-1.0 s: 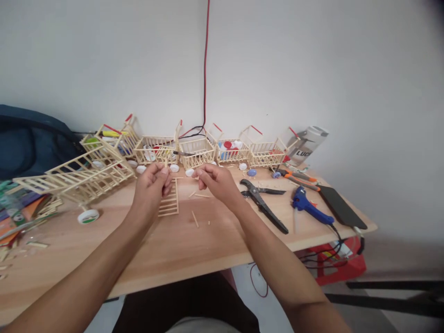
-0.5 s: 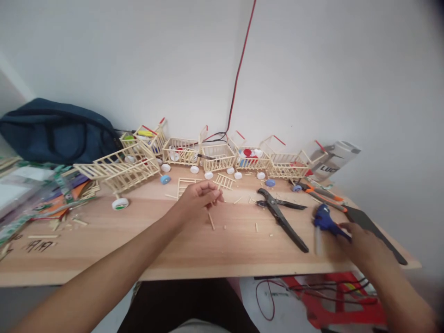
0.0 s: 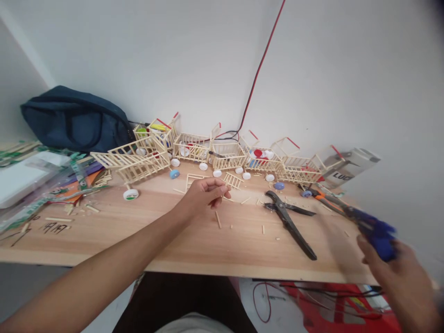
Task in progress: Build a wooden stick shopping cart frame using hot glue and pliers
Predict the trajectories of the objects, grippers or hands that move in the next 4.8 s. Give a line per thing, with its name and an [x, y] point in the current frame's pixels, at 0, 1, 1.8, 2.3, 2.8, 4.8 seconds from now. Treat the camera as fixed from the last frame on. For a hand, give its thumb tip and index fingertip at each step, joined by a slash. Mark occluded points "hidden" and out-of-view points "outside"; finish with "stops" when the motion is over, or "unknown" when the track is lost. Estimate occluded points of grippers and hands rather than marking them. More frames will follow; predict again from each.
blue hot glue gun: [375, 231] [276, 205] [276, 205] [276, 204] [275, 204] [277, 212]
right hand: [356, 235]/[362, 241] [273, 215]/[262, 221] [269, 215]/[265, 228] [267, 213]/[265, 227] [267, 213]/[268, 231] [258, 221]/[264, 220]

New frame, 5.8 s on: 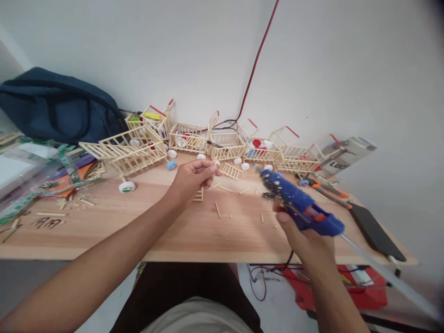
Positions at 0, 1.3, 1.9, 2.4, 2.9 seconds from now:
blue hot glue gun: [298, 203] [349, 205] [258, 200] stops
left hand: [222, 167]/[218, 170] [214, 162]/[212, 165] [212, 164]/[211, 170] stops
right hand: [274, 210]/[279, 205] [344, 210]/[322, 212] [242, 212]/[236, 216] stops

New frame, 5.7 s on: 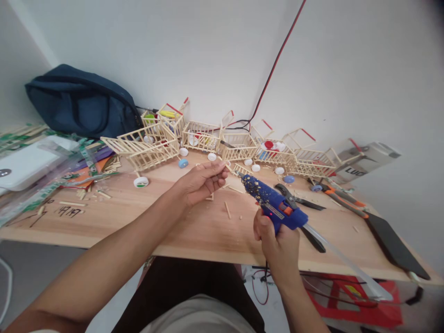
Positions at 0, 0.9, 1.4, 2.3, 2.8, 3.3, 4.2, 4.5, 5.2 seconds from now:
blue hot glue gun: hidden [271, 205] [288, 204] [361, 221] [343, 224] [351, 231] stops
short wooden stick: [230, 169] [230, 171] [227, 165] [216, 149] [229, 165] [242, 176] [229, 172] [228, 168] [239, 169]
left hand: [225, 165]/[225, 168] [227, 166]/[226, 168] [233, 169]/[228, 170] [220, 152]/[214, 152] [236, 167]/[229, 168] [237, 174]/[233, 178] [227, 170]/[230, 179] [226, 171]/[232, 174] [199, 169]/[194, 173]

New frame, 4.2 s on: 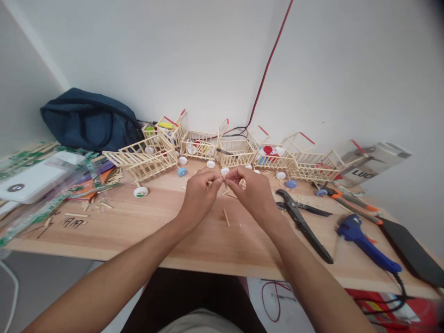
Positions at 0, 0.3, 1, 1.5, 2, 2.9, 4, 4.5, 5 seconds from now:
ladder-shaped wooden stick panel: [203, 200] [203, 200] [203, 200] [209, 194] [210, 198] [198, 202] stops
short wooden stick: [224, 179] [224, 176] [235, 176] [236, 176] [226, 183] [220, 186] [216, 189] stops
left hand: [223, 178]/[226, 187] [221, 179]/[228, 182] [197, 177]/[192, 181] [200, 173]/[198, 179] [212, 178]/[214, 185] [214, 182]/[213, 187] [211, 184]/[211, 187] [210, 189]/[210, 187] [211, 187]/[209, 185]
right hand: [228, 180]/[228, 182] [228, 178]/[227, 179] [240, 173]/[240, 173] [239, 175]/[240, 175] [230, 184]/[231, 182] [224, 187]/[223, 186] [220, 190]/[219, 190] stops

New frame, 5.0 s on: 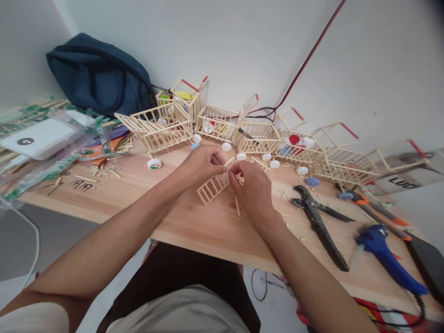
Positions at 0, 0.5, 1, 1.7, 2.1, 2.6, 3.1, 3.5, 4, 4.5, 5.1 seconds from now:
left hand: [225, 171]/[224, 168] [224, 170]/[225, 168] [227, 169]/[225, 168] [228, 167]/[226, 167] [229, 167]/[227, 167] [227, 171]/[228, 167] [228, 171]/[230, 167] [231, 169]/[232, 164] [226, 171]/[226, 171] [228, 170]/[229, 171] [225, 166]/[226, 168]
right hand: [233, 173]/[232, 176] [235, 172]/[233, 176] [236, 171]/[234, 176] [236, 171]/[234, 173] [238, 171]/[235, 173] [239, 172]/[236, 174] [241, 172]/[237, 173] [242, 171]/[238, 173] [240, 173]/[237, 175] stops

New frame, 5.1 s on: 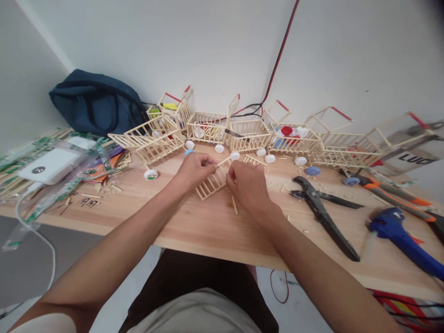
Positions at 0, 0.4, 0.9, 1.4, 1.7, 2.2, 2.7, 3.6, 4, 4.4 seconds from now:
ladder-shaped wooden stick panel: [214, 180] [214, 182] [215, 182] [215, 180] [214, 178] [214, 177] [215, 175] [214, 176] [216, 174] [223, 166]
short wooden stick: hidden hidden hidden [228, 169] [227, 167] [227, 165] [232, 161] [235, 163] [240, 165] [248, 160]
left hand: [217, 168]/[218, 169] [218, 170]/[220, 170] [221, 170]/[221, 171] [221, 167]/[220, 168] [220, 165]/[219, 168] [220, 164]/[218, 166] [219, 162]/[219, 164] [218, 164]/[217, 166] [221, 164]/[220, 165] [221, 139]/[223, 148]
right hand: [233, 174]/[231, 177] [234, 171]/[233, 174] [232, 170]/[232, 173] [232, 168]/[230, 172] [231, 167]/[229, 171] [231, 165]/[228, 169] [233, 163]/[232, 166] [249, 149]/[242, 152] [241, 157]/[240, 173] [247, 153]/[248, 168]

